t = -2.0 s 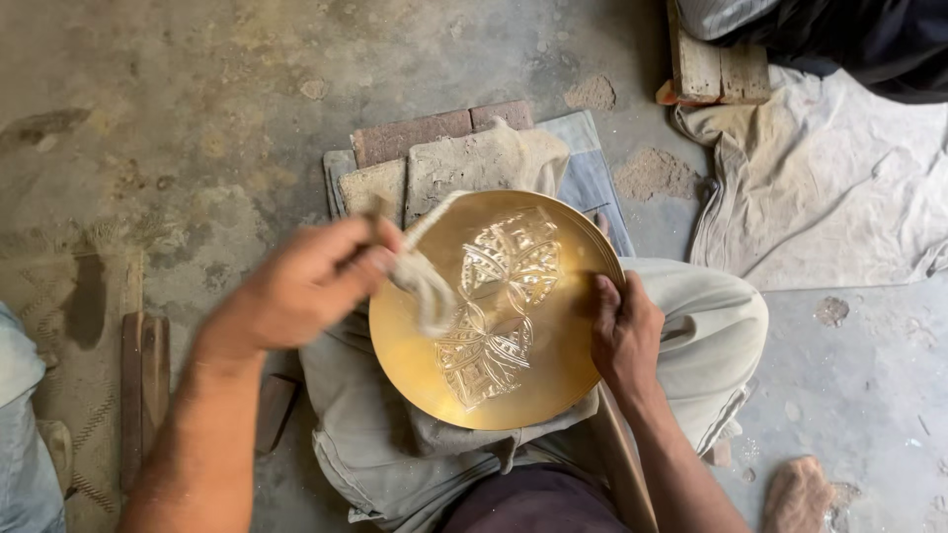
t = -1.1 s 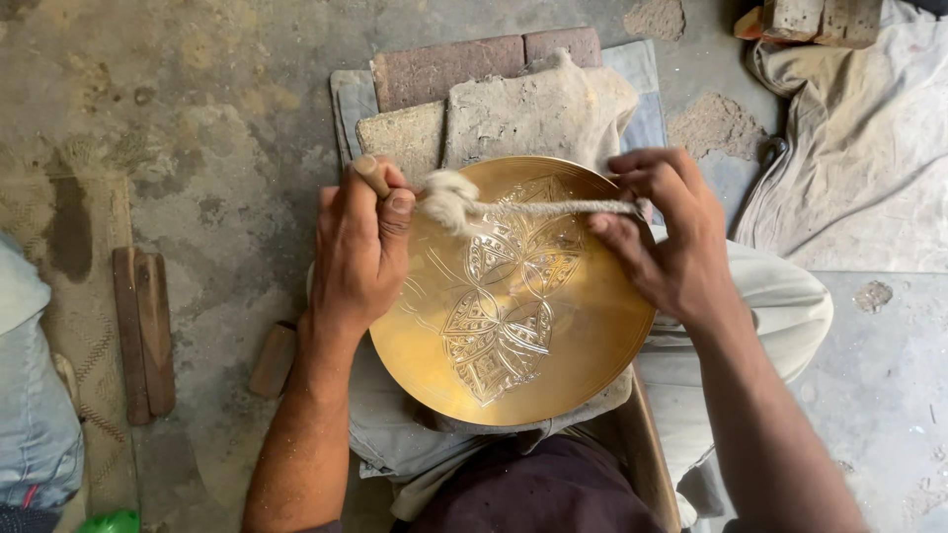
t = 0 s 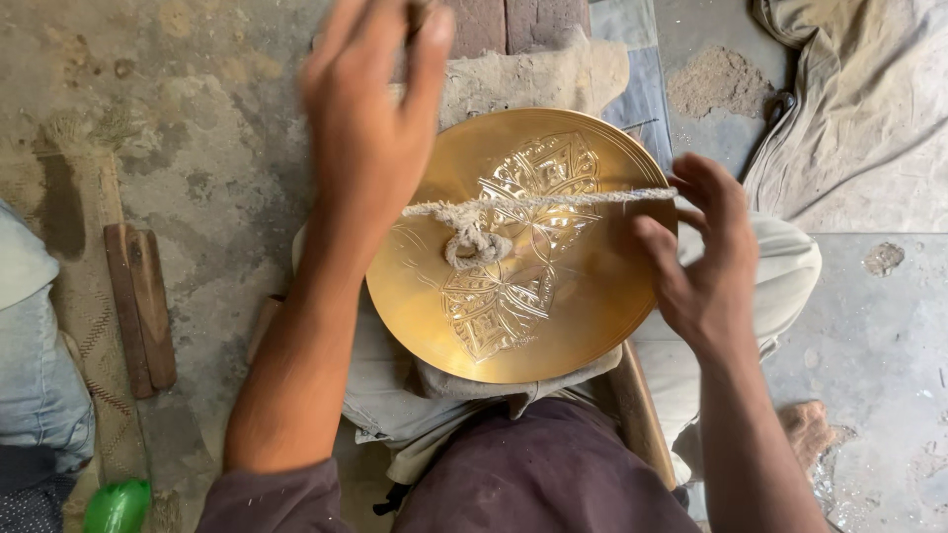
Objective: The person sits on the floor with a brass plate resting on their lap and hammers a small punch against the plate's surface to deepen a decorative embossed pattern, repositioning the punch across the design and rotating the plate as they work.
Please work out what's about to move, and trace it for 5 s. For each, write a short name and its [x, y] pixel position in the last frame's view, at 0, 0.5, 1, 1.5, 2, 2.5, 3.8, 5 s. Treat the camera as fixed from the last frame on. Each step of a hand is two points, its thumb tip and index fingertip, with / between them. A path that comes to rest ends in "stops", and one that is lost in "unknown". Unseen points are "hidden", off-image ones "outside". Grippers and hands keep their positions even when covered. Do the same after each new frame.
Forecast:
small punch chisel: [416, 15] [477, 326] [482, 348] [492, 348] [482, 356] [471, 364] [464, 366] [467, 359]
flat wooden mallet stick: [640, 415] [625, 378] [758, 271] [662, 303] [639, 320] [634, 290] [610, 314] [622, 316]
left hand: [434, 12]/[426, 26] [508, 335]/[488, 322] [516, 341]/[493, 338] [516, 343]/[492, 335] [507, 359]/[486, 353] [500, 364]/[481, 362] [491, 370]/[469, 354] [493, 367]/[477, 349]
right hand: [650, 228]/[693, 178] [609, 401]/[645, 348] [706, 348]/[774, 295] [654, 273]/[618, 250] [646, 288]/[622, 278] [633, 316]/[621, 260] [644, 303]/[592, 272] [692, 344]/[658, 281]

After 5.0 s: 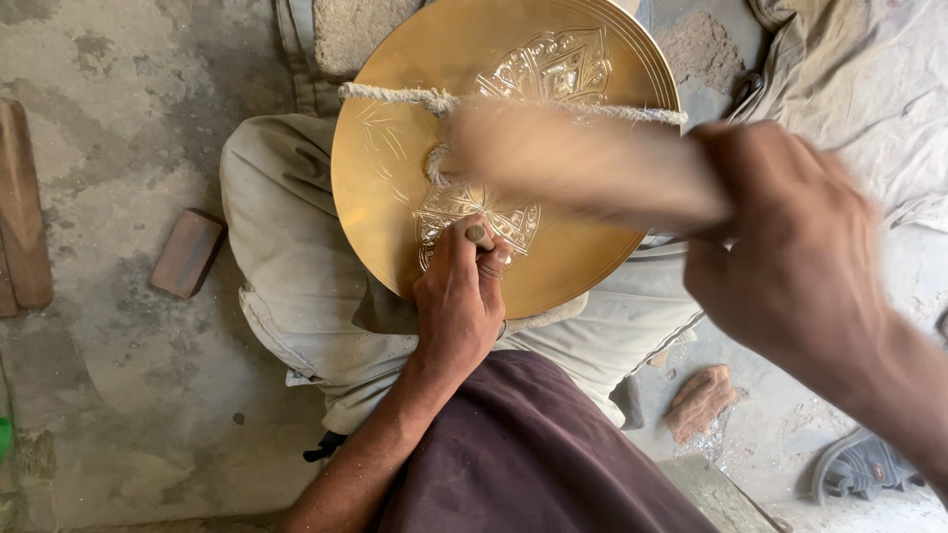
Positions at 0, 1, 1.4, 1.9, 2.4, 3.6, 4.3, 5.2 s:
small punch chisel: [480, 237] [473, 233] [468, 236] [468, 234] [470, 233] [446, 224] [492, 245] [494, 234]
flat wooden mallet stick: [667, 178] [690, 165] [677, 142] [678, 137] [655, 178] [691, 277] [680, 234] [702, 203]
left hand: [506, 248]/[491, 228] [504, 247]/[484, 246] [500, 245]/[478, 244] [500, 243]/[477, 242] [501, 245]/[479, 236] [482, 240]/[465, 231] [512, 261]/[496, 241] [508, 254]/[501, 225]
right hand: [724, 212]/[705, 146] [682, 233]/[704, 125] [676, 196]/[680, 90] [676, 199]/[701, 98] [698, 213]/[669, 139] [707, 295]/[707, 234] [696, 227]/[694, 205] [690, 218]/[708, 201]

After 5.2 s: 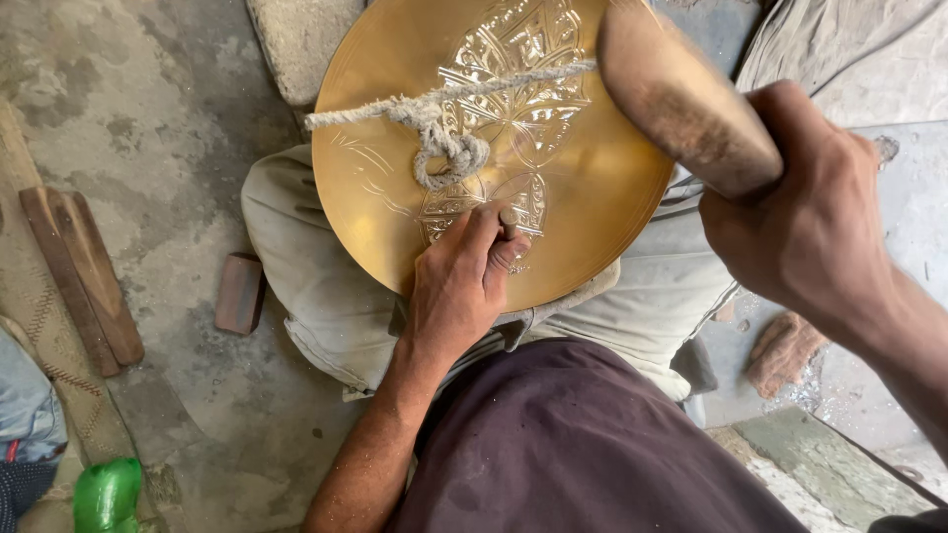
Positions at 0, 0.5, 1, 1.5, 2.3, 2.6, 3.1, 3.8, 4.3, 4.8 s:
small punch chisel: [508, 222] [504, 212] [502, 212] [505, 209] [514, 201] [408, 261] [382, 347] [530, 182] [541, 178] [537, 177]
flat wooden mallet stick: [726, 141] [796, 112] [755, 115] [750, 104] [697, 187] [817, 191] [753, 249] [770, 227] [750, 56] [674, 78]
left hand: [526, 240]/[513, 211] [526, 231]/[508, 219] [523, 228]/[507, 216] [523, 223]/[507, 205] [526, 220]/[513, 195] [445, 271]/[435, 265] [417, 358]/[401, 339] [563, 205]/[542, 186] [563, 206]/[541, 188] [556, 201]/[538, 187]
right hand: [714, 160]/[733, 137] [706, 184]/[716, 132] [715, 165]/[728, 119] [712, 161]/[723, 107] [718, 214]/[711, 144] [750, 241]/[812, 233] [710, 273]/[726, 269] [729, 246]/[742, 232] [729, 115]/[776, 11] [707, 95]/[701, 24]

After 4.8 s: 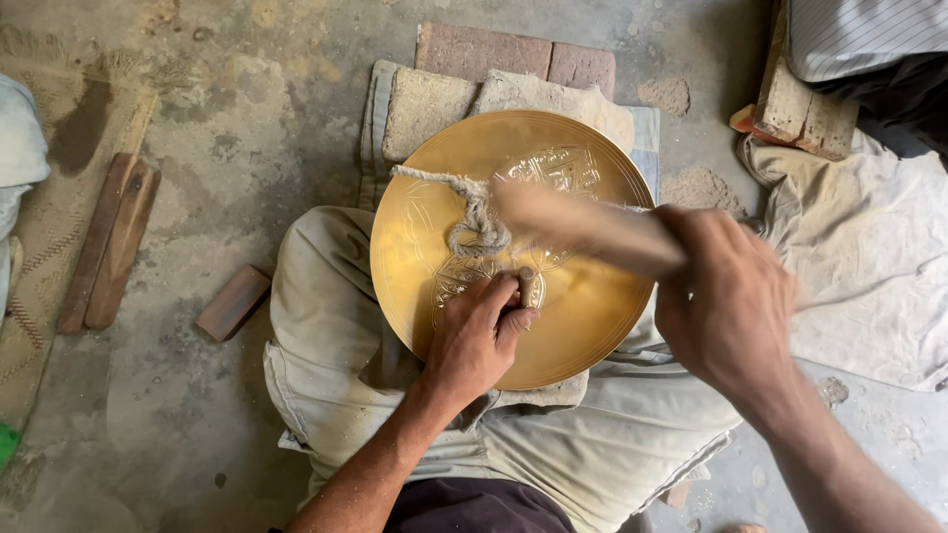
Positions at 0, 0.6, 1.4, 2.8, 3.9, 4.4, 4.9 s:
small punch chisel: [526, 284] [527, 287] [506, 300] [480, 291] [487, 302] [485, 303] [483, 290]
flat wooden mallet stick: [644, 243] [652, 259] [662, 291] [587, 249] [634, 278] [589, 279] [577, 275]
left hand: [536, 309]/[524, 292] [533, 313]/[522, 295] [522, 313]/[505, 300] [502, 310]/[481, 307] stops
right hand: [666, 263]/[667, 212] [658, 287]/[650, 247] [655, 281]/[651, 245] [606, 269]/[601, 222] [621, 274]/[605, 239] [611, 291]/[607, 250] [618, 294]/[606, 263]

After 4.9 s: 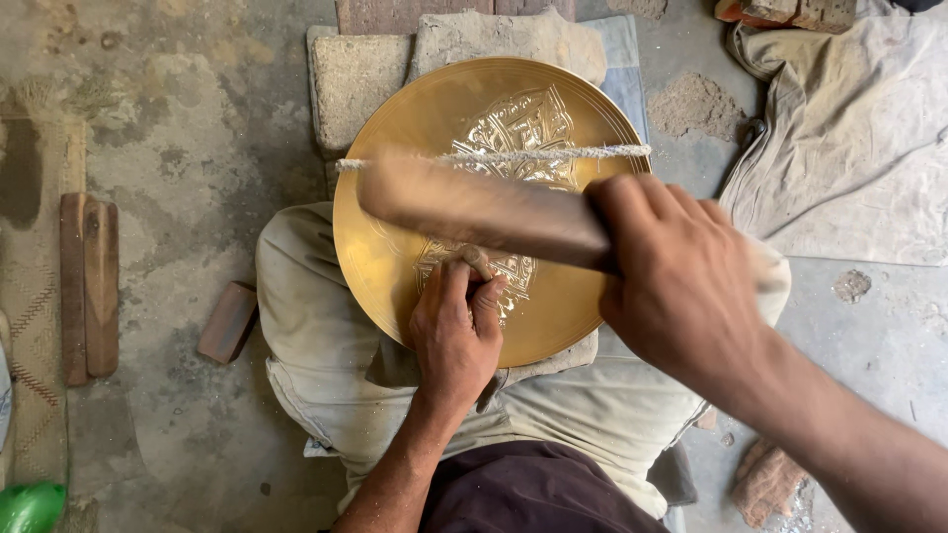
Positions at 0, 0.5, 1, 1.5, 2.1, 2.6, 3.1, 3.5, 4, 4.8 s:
small punch chisel: [480, 264] [447, 259] [480, 261] [481, 258] [488, 265] [486, 264] [483, 253] [483, 259] [475, 251] [467, 266]
flat wooden mallet stick: [578, 230] [609, 244] [587, 189] [575, 202] [567, 220] [590, 231] [586, 211] [586, 211] [576, 210] [599, 221]
left hand: [502, 279]/[483, 277] [475, 277]/[457, 269] [500, 273]/[488, 261] [500, 272]/[490, 267] [497, 271]/[487, 259] [498, 268]/[491, 259] [494, 266]/[486, 263] [492, 266]/[484, 261] [487, 265]/[480, 254] [480, 264]/[473, 255]
right hand: [626, 241]/[608, 209] [634, 264]/[650, 222] [604, 219]/[619, 169] [604, 219]/[603, 181] [590, 218]/[592, 190] [599, 226]/[608, 198] [588, 230]/[619, 196] [592, 218]/[624, 192] [601, 220]/[622, 201] [600, 205]/[604, 183]

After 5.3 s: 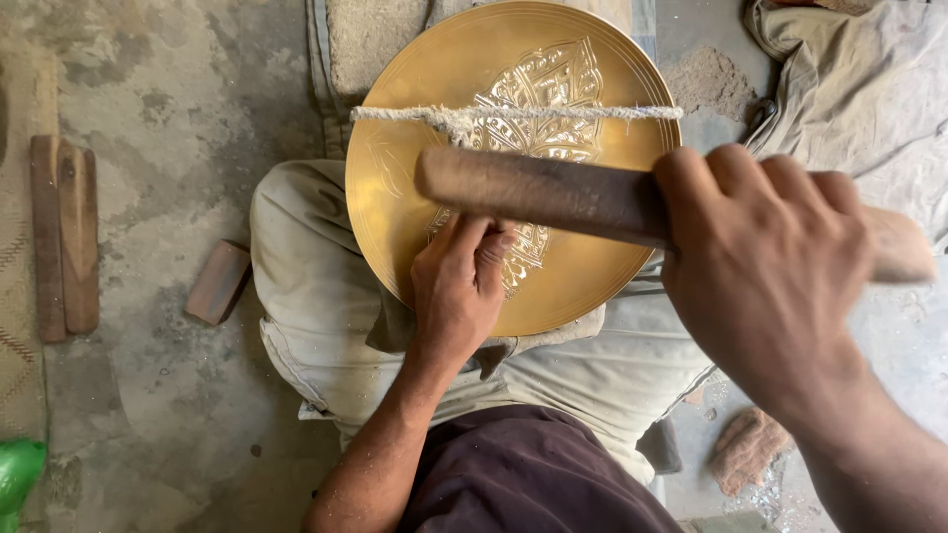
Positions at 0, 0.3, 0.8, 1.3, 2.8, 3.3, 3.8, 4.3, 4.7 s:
small punch chisel: [499, 225] [495, 200] [472, 203] [475, 210] [480, 211] [484, 213] [462, 189] [462, 182] [467, 195]
flat wooden mallet stick: [667, 209] [674, 163] [578, 129] [576, 163] [560, 165] [558, 172] [580, 99] [546, 66] [565, 127]
left hand: [507, 226]/[502, 214] [506, 215]/[496, 203] [499, 215]/[485, 216] [492, 211]/[483, 208] [496, 214]/[487, 214] [496, 217]/[487, 210] [485, 202]/[472, 193] [484, 194]/[469, 186] [481, 195]/[470, 190]
right hand: [681, 203]/[696, 188] [652, 234]/[710, 174] [623, 179]/[618, 66] [634, 175]/[604, 92] [628, 184]/[604, 111] [637, 177]/[605, 136] [662, 153]/[651, 70] [566, 126]/[562, 22] [592, 103]/[547, 71]

